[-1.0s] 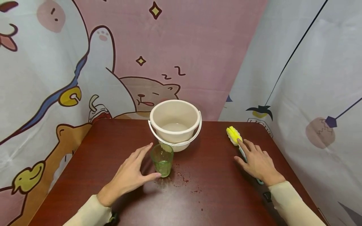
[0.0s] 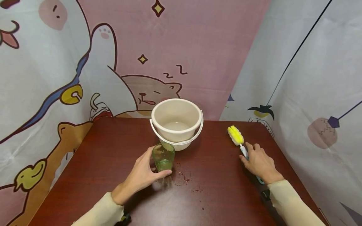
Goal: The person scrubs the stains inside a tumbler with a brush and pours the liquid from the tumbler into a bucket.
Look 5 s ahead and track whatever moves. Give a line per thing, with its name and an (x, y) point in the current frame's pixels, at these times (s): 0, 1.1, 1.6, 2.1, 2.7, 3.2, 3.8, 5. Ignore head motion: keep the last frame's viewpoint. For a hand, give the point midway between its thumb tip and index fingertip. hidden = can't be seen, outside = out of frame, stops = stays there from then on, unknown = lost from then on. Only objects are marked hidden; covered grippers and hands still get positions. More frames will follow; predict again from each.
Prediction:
yellow sponge brush with teal and white handle: (243, 149) (243, 149) (244, 148) (245, 147) (241, 144) (236, 144) (217, 142) (179, 133)
right hand: (248, 151) (251, 154) (253, 153) (253, 150) (248, 148) (241, 147) (223, 146) (183, 131)

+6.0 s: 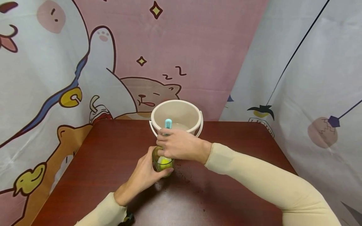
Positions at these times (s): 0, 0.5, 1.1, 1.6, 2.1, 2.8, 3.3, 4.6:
yellow sponge brush with teal and white handle: (166, 144) (168, 140) (160, 139) (165, 136) (175, 137) (165, 140) (166, 138) (173, 141)
right hand: (168, 149) (170, 144) (163, 140) (171, 142) (176, 144) (167, 141) (168, 140) (175, 149)

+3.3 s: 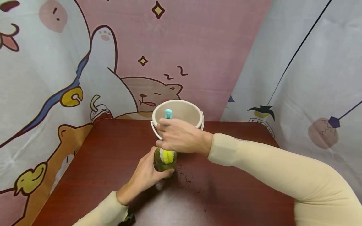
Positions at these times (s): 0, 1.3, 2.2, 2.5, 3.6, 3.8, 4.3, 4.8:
yellow sponge brush with teal and white handle: (167, 138) (174, 141) (166, 140) (167, 136) (176, 140) (174, 140) (169, 145) (169, 145)
right hand: (169, 140) (177, 149) (168, 142) (170, 140) (179, 146) (177, 147) (170, 149) (170, 150)

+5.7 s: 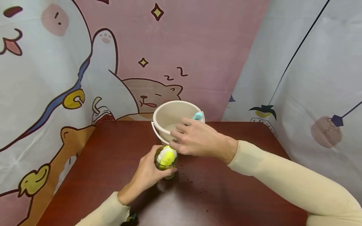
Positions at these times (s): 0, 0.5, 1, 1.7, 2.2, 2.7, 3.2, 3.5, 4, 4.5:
yellow sponge brush with teal and white handle: (179, 140) (178, 142) (172, 142) (178, 139) (174, 141) (169, 141) (173, 137) (175, 140) (169, 143) (168, 141)
right hand: (182, 140) (182, 142) (176, 144) (182, 146) (176, 150) (171, 143) (180, 143) (181, 146) (173, 148) (172, 143)

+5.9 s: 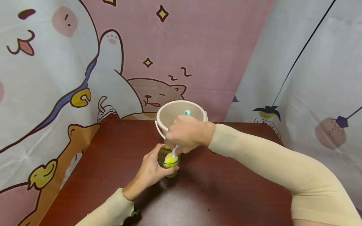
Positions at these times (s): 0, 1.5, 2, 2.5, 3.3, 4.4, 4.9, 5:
right hand: (182, 151) (179, 141) (185, 141) (187, 146) (181, 151) (183, 141) (182, 148) (180, 150)

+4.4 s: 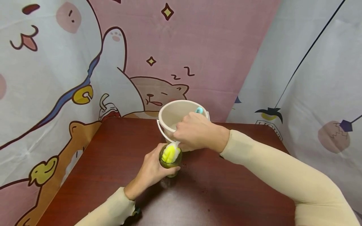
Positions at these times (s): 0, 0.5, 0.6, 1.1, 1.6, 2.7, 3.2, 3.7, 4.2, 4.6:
yellow sponge brush with teal and white handle: (182, 137) (184, 143) (184, 144) (183, 144) (186, 137) (173, 134) (169, 141) (180, 144) (178, 149) (186, 140)
right hand: (186, 141) (184, 148) (183, 150) (182, 151) (188, 144) (179, 135) (175, 147) (181, 146) (179, 150) (193, 140)

